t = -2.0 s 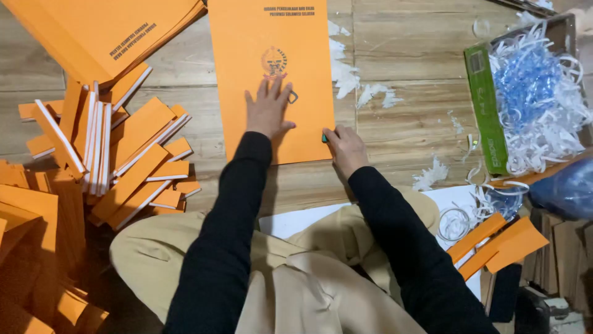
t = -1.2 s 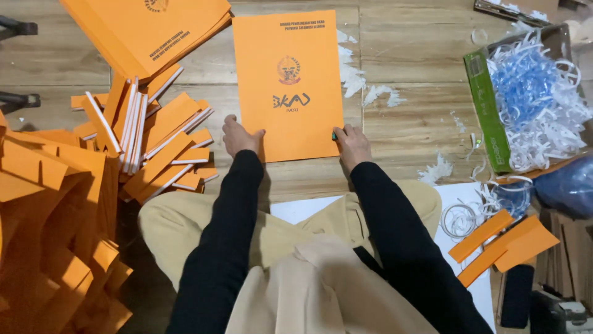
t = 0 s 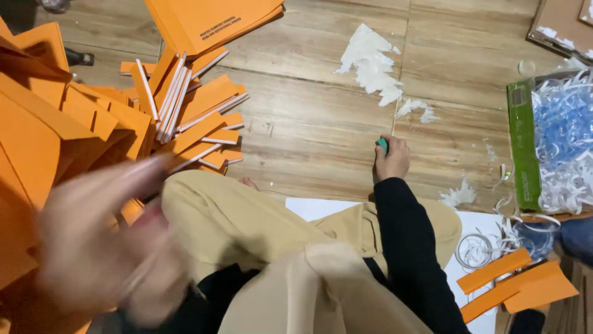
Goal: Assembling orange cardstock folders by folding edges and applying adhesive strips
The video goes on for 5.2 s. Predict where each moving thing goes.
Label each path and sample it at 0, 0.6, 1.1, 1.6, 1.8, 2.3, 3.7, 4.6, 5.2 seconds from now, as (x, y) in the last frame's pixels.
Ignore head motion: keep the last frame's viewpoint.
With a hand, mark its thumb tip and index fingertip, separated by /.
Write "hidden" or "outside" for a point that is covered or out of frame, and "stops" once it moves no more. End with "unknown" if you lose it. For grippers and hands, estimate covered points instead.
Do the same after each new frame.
orange printed cardstock folder: (211, 14) outside outside (261, 33) (324, 72) (309, 110) (327, 104) (334, 97) (342, 94)
small teal lighter: (382, 145) (403, 134) (398, 136) (424, 150) (435, 155) (465, 171) stops
left hand: (191, 162)/(196, 128) outside (276, 3)/(253, 6) (269, 15)/(269, 33) (376, 142)/(373, 126) (293, 126)/(263, 109) (281, 128)/(279, 126) (291, 123)/(296, 124) (293, 119)/(307, 117)
right hand: (378, 148)/(384, 137) (399, 128)/(406, 116) (396, 133)/(405, 123) (398, 133)/(409, 121) (399, 132)/(412, 117) (360, 147)/(381, 124) (361, 179)/(366, 159) (351, 182)/(371, 152) (352, 182)/(373, 151)

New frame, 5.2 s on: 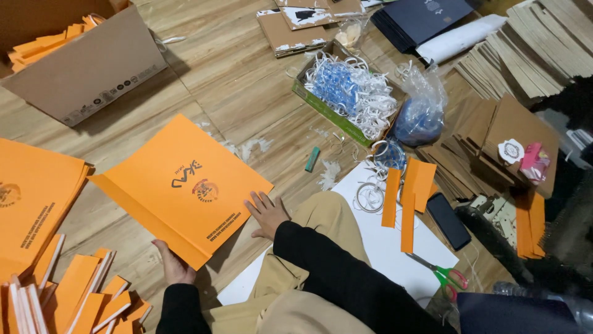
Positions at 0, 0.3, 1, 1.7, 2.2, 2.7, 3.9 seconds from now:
orange printed cardstock folder: (183, 186) (185, 187) (205, 190) stops
left hand: (153, 241)/(170, 225) (177, 245)/(178, 246) (216, 245)/(226, 248) (217, 242)/(219, 244) (201, 247)/(205, 249) (216, 244)/(224, 244) (224, 246)/(223, 248)
right hand: (252, 235)/(245, 201) (251, 233)/(245, 200) (227, 272)/(228, 248) (229, 275)/(221, 252) (226, 270)/(221, 243) (221, 271)/(220, 249) (230, 249)/(226, 243)

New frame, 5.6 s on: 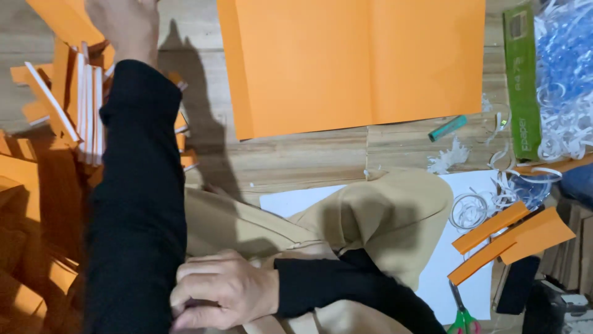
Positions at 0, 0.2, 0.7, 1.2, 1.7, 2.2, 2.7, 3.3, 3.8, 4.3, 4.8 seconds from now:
long orange adhesive strip: hidden hidden hidden hidden (279, 188) (308, 170) (322, 176) (306, 154) (309, 147) (155, 48) (147, 77)
right hand: (175, 329)/(180, 315) outside outside (287, 192)/(285, 193) (275, 199)/(279, 189) (322, 184)/(305, 191) (340, 175)/(329, 180) (316, 167)/(314, 168) (301, 176)/(307, 167) (294, 180)/(298, 178) (300, 181)/(302, 180)

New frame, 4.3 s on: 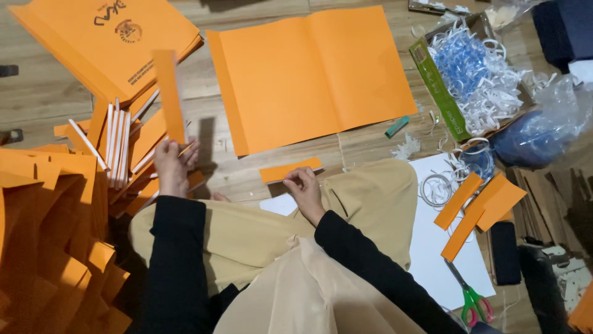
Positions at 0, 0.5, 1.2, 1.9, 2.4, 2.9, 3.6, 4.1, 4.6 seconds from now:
long orange adhesive strip: (170, 97) (163, 119) stops
short orange adhesive strip: (290, 170) (295, 164) (291, 158) (284, 157) (281, 155) (282, 156) (280, 154) (283, 130) (296, 130)
left hand: (174, 144)/(174, 141) (264, 170)/(262, 173) (266, 171)/(264, 170) (263, 170)/(264, 170) (262, 168)/(263, 168) (263, 167)/(264, 168) (259, 164)/(259, 165) (265, 163)/(262, 162) (274, 164)/(267, 151)
right hand: (284, 180)/(287, 179) (288, 175)/(289, 175) (269, 180)/(268, 176) (262, 173)/(266, 173) (263, 172)/(263, 171) (266, 171)/(266, 169) (296, 152)/(299, 152) (380, 139)/(373, 139) (294, 137)/(294, 129)

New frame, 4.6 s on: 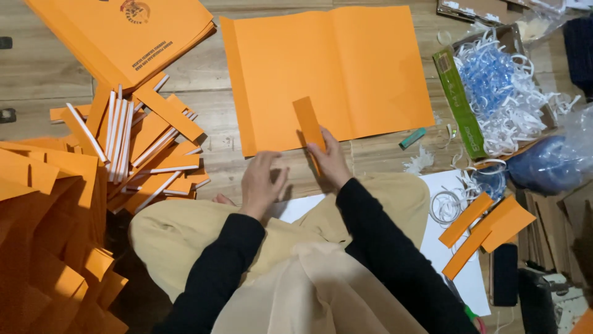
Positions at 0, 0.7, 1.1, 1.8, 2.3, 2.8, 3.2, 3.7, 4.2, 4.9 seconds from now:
short orange adhesive strip: (310, 135) (314, 131) (312, 135) (310, 133) (306, 143) (299, 144) stops
left hand: (286, 171)/(279, 156) (268, 141)/(261, 117) (264, 120)/(262, 96) (256, 71)/(249, 44) (269, 137)/(261, 113) (273, 143)/(261, 114) (274, 145)/(261, 114) (274, 145)/(262, 114) (274, 146)/(261, 115) (274, 146)/(270, 119)
right hand: (307, 142)/(308, 133) (315, 135)/(320, 138) (317, 139)/(315, 140) (317, 134)/(321, 139) (307, 141)/(314, 143) (301, 143)/(308, 144) (298, 143)/(308, 144) (298, 144)/(307, 144) (297, 145)/(304, 139) (295, 145)/(300, 137)

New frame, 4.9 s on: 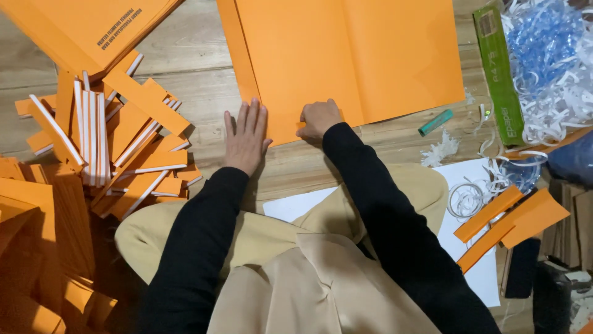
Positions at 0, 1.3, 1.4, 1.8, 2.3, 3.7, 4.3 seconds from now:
small teal lighter: (435, 122) (435, 122) (435, 122) (435, 122) (435, 122) (435, 122) (319, 133)
left hand: (273, 140)/(266, 110) (294, 157)/(302, 139) (293, 157)/(301, 139) (296, 158)/(300, 141) (296, 158)/(301, 141) (276, 145)/(280, 143) (275, 127)/(279, 127)
right hand: (298, 136)/(303, 125) (325, 124)/(335, 123) (324, 124)/(334, 118) (308, 153)/(309, 140) (312, 159)/(315, 138) (383, 124)/(402, 116) (320, 137)/(322, 128)

